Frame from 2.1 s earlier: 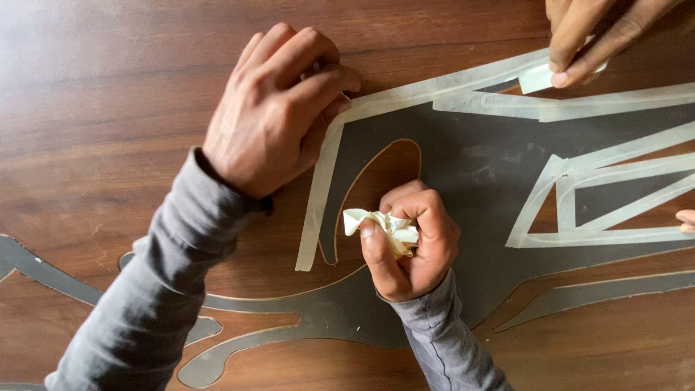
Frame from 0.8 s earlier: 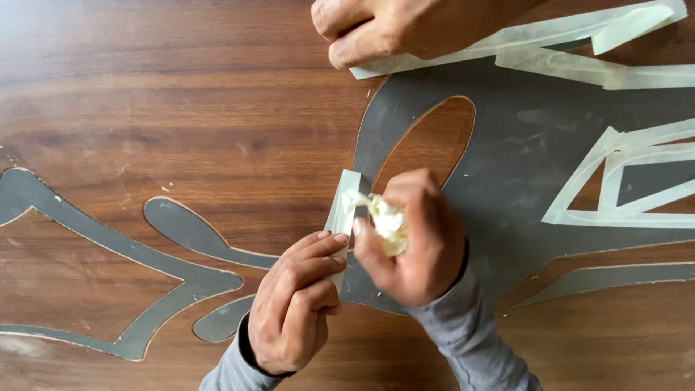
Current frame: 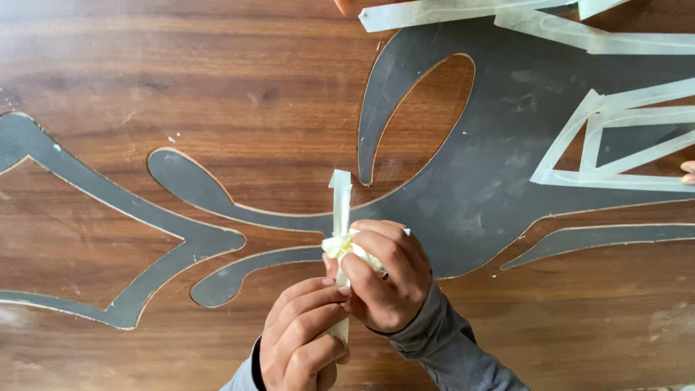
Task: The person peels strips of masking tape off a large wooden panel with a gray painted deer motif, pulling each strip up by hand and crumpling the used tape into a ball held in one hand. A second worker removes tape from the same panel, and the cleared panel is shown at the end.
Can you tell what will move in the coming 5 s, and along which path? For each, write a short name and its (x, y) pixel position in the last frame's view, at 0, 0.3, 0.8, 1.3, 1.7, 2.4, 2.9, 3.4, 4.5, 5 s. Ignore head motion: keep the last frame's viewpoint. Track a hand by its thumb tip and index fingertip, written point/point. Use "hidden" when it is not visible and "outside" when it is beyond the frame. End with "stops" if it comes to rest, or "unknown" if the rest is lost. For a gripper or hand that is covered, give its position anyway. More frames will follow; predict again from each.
crumpled masking tape ball: (353, 250) (344, 311) (426, 338) (507, 310) outside (614, 251) (630, 200) (634, 205) stops
masking tape strip: (341, 217) (326, 279) outside (533, 347) hidden hidden hidden hidden hidden hidden
left hand: (353, 332)/(333, 336) outside (465, 383)/(432, 339) (507, 272)/(482, 297) outside/(649, 272) outside/(627, 264) (601, 104)/(627, 90) (577, 100)/(610, 94) unknown
right hand: (334, 257)/(347, 256) (326, 325)/(341, 321) outside/(427, 295) (636, 373)/(595, 317) outside (663, 207)/(614, 236) (613, 172)/(616, 175) (614, 180)/(618, 185) (618, 181)/(620, 189) (618, 183)/(619, 192)

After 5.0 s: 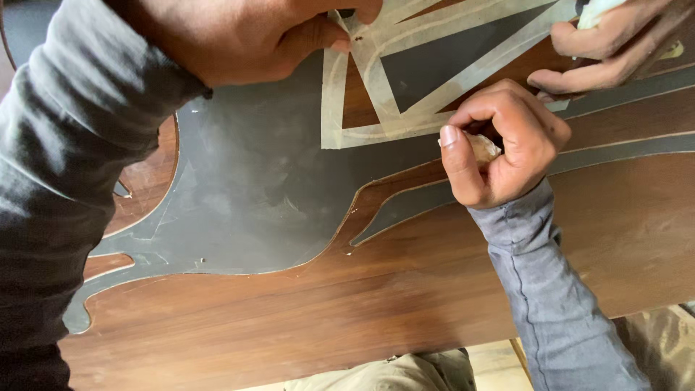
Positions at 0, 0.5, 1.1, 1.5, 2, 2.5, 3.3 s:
crumpled masking tape ball: (482, 148) (483, 149) (483, 145) (482, 141) (479, 138) (479, 134) (408, 270)
masking tape strip: (333, 92) (333, 92) (333, 96) (332, 112) (333, 114) (334, 177) (393, 291)
right hand: (449, 120)/(463, 129) (453, 122)/(466, 128) (449, 118)/(465, 126) (450, 116)/(464, 125) (448, 111)/(457, 118) (456, 102)/(459, 114) (419, 259)/(391, 256)

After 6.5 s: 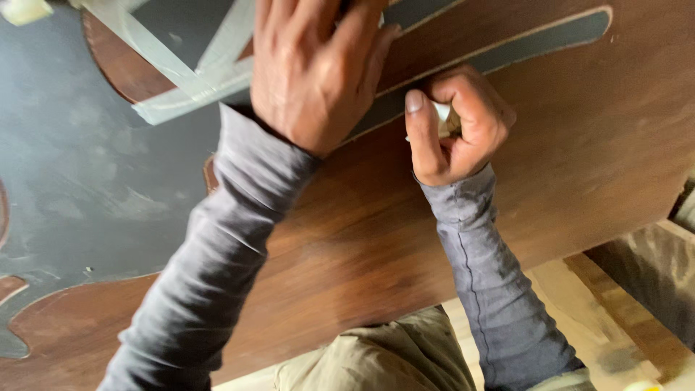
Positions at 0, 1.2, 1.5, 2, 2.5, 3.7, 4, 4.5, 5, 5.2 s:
crumpled masking tape ball: (445, 118) (440, 119) (434, 123) (429, 117) (430, 114) (439, 94) (448, 88) (456, 65) outside (427, 8)
left hand: (368, 41)/(378, 1) (381, 22)/outside (361, 17)/outside (368, 33)/(365, 25) (362, 35)/(348, 4) (385, 19)/(368, 22) (388, 47)/(368, 11) (393, 27)/(368, 11) (380, 29)/(364, 2) (381, 30)/(366, 7)
right hand: (419, 89)/(434, 109) (413, 91)/(424, 105) (411, 90)/(420, 108) (408, 87)/(422, 102) (407, 87)/(415, 98) (414, 68)/(423, 76) (423, 61)/(426, 67) (428, 37)/(436, 32) outside outside

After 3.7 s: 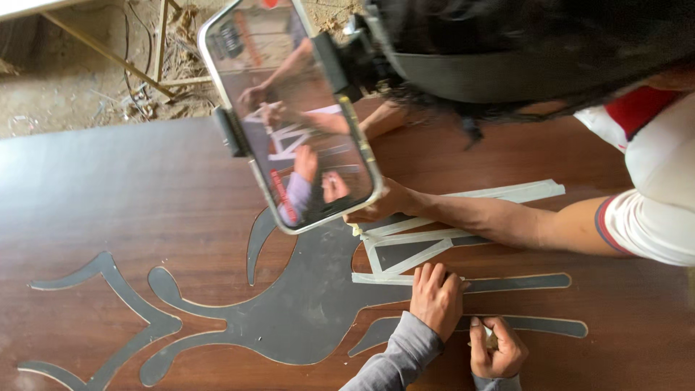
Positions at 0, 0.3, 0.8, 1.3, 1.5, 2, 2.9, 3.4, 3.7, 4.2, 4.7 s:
crumpled masking tape ball: (490, 339) (496, 338) (500, 324) (487, 286) (484, 290) (487, 289) (484, 298) (469, 297) (459, 297) (446, 300) (427, 299)
left hand: (465, 287)/(456, 285) (463, 299)/(457, 281) (468, 291)/(457, 281) (461, 290)/(457, 278) (462, 290)/(457, 280) (463, 292)/(456, 279) (450, 299)/(450, 287) (446, 287)/(442, 284) (435, 282)/(429, 278) (420, 288)/(414, 288) (406, 295)/(403, 297)
right hand: (476, 317)/(481, 325) (482, 316)/(484, 321) (485, 304)/(490, 304) (477, 265)/(479, 266) (468, 266)/(477, 271) (476, 273)/(478, 276) (477, 284)/(476, 280) (468, 280)/(465, 277) (446, 283)/(449, 273) (430, 286)/(436, 281) (406, 288)/(424, 275)

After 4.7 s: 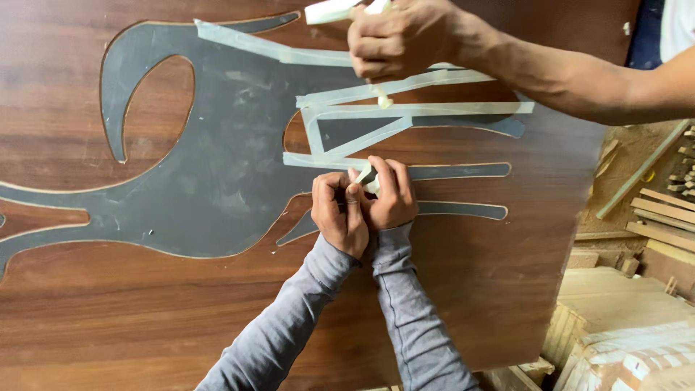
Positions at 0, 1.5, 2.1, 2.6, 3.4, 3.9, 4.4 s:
crumpled masking tape ball: (372, 185) (339, 222) (327, 232) (321, 242) (333, 235) (381, 186) (365, 173)
masking tape strip: (345, 164) (304, 165) (283, 172) (268, 180) (253, 206) (316, 174) (308, 166)
left hand: (352, 180)/(347, 183) (318, 213)/(304, 212) (308, 225)/(289, 226) (299, 231)/(275, 236) (275, 266)/(238, 240) (313, 159)/(304, 156) (299, 151)/(297, 152)
right hand: (350, 172)/(372, 157) (327, 203)/(331, 184) (312, 213)/(318, 192) (306, 221)/(314, 203) (320, 209)/(327, 213) (363, 165)/(373, 181) (340, 159)/(354, 154)

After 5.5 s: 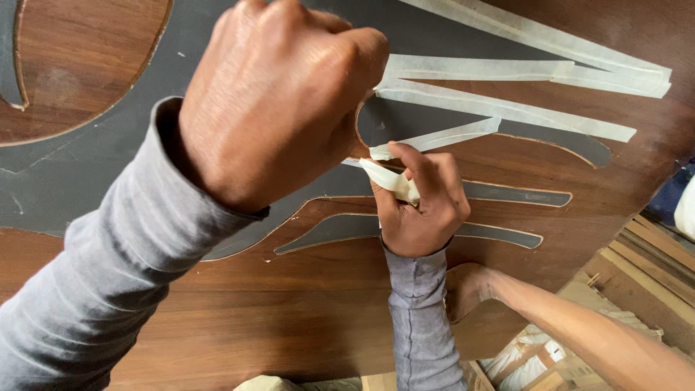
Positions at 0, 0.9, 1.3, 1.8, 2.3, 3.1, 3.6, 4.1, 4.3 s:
crumpled masking tape ball: (406, 189) (490, 201) (523, 210) (532, 194) (473, 189) (503, 204) (520, 203) (471, 200) (471, 199)
masking tape strip: (378, 173) (428, 219) (452, 219) (468, 227) (428, 211) (449, 222) (450, 211) (421, 209) (422, 209)
short masking tape strip: hidden (353, 87) (339, 104) (346, 108) (344, 108) (343, 110) (341, 99) (333, 75) (325, 74)
masking tape strip: (437, 139) (452, 138) (467, 141) (464, 142) (458, 144) (483, 148) (509, 173) (460, 161) (461, 161)
left hand: (335, 97)/(326, 90) (302, 104)/(310, 106) (315, 119)/(306, 122) (323, 127)/(315, 127) (318, 126)/(310, 127) (318, 121)/(315, 124) (361, 150)/(321, 83) (352, 64)/(334, 67) (342, 61)/(315, 76)
right hand: (373, 165)/(393, 144) (479, 167)/(482, 165) (513, 178)/(518, 174) (492, 164)/(576, 136) (454, 142)/(461, 165) (484, 154)/(489, 178) (507, 189)/(517, 188) (462, 177)/(467, 178) (462, 176)/(464, 179)

